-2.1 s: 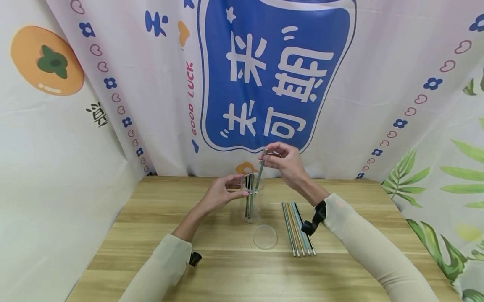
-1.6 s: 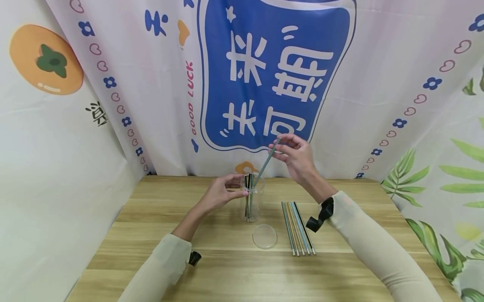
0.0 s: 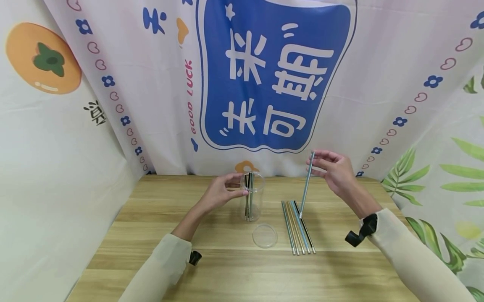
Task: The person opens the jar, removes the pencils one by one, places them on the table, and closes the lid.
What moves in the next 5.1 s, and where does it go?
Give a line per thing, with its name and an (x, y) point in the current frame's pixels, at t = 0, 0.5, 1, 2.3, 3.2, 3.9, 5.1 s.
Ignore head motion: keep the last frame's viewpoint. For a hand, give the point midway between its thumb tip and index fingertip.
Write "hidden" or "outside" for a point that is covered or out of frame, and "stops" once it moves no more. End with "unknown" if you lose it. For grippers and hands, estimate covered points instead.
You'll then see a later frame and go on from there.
teal pencil: (307, 185) (310, 201) (313, 215) (314, 223) (309, 226) (308, 226) (311, 229)
right hand: (305, 155) (304, 175) (305, 190) (302, 195) (293, 201) stops

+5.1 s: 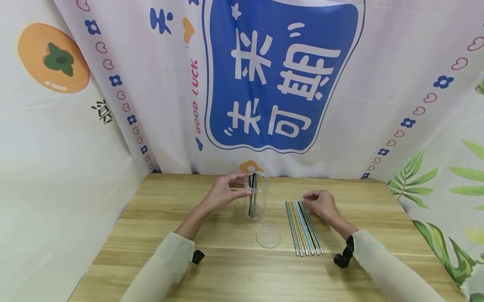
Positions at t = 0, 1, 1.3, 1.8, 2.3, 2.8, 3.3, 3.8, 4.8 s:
right hand: (296, 199) (271, 178) (263, 175) (254, 172) (246, 176) (244, 178) (242, 180) (241, 181) (246, 172)

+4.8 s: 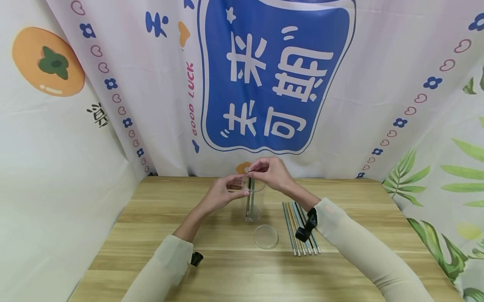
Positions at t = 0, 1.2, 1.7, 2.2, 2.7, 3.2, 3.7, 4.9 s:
black pencil: (250, 195) (263, 171) (269, 163) (277, 156) (293, 159) (309, 178) (319, 195) (319, 220)
right hand: (242, 173) (263, 151) (274, 143) (288, 136) (301, 135) (306, 148) (310, 166) (308, 193)

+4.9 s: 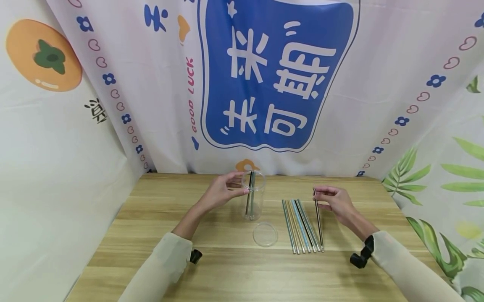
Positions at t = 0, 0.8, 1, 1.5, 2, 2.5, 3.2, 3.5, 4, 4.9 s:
black pencil: (318, 219) (319, 222) (317, 223) (315, 225) (316, 225) (318, 225) (315, 226) (317, 230) stops
right hand: (308, 192) (304, 195) (302, 195) (298, 199) (297, 201) (296, 202) (296, 203) (297, 200) (285, 192) (265, 178)

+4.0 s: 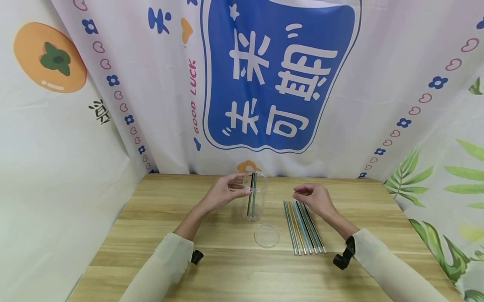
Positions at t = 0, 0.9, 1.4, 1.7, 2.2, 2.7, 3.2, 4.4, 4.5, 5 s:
right hand: (287, 193) (266, 178) (254, 174) (250, 174) (247, 174) (245, 176) (242, 180) stops

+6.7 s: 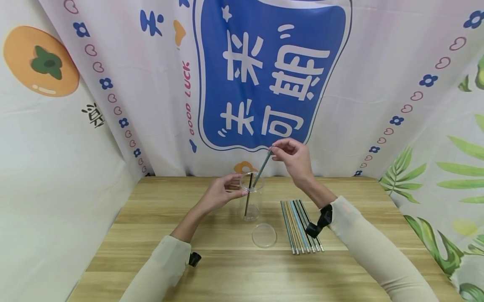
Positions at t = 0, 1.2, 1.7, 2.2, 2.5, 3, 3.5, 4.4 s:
teal pencil: (261, 171) (286, 151) (305, 160) (314, 179) (318, 191) (319, 208) (320, 217) (319, 223)
right hand: (266, 148) (296, 127) (309, 134) (309, 150) (307, 162) (307, 179) (306, 190) (302, 197)

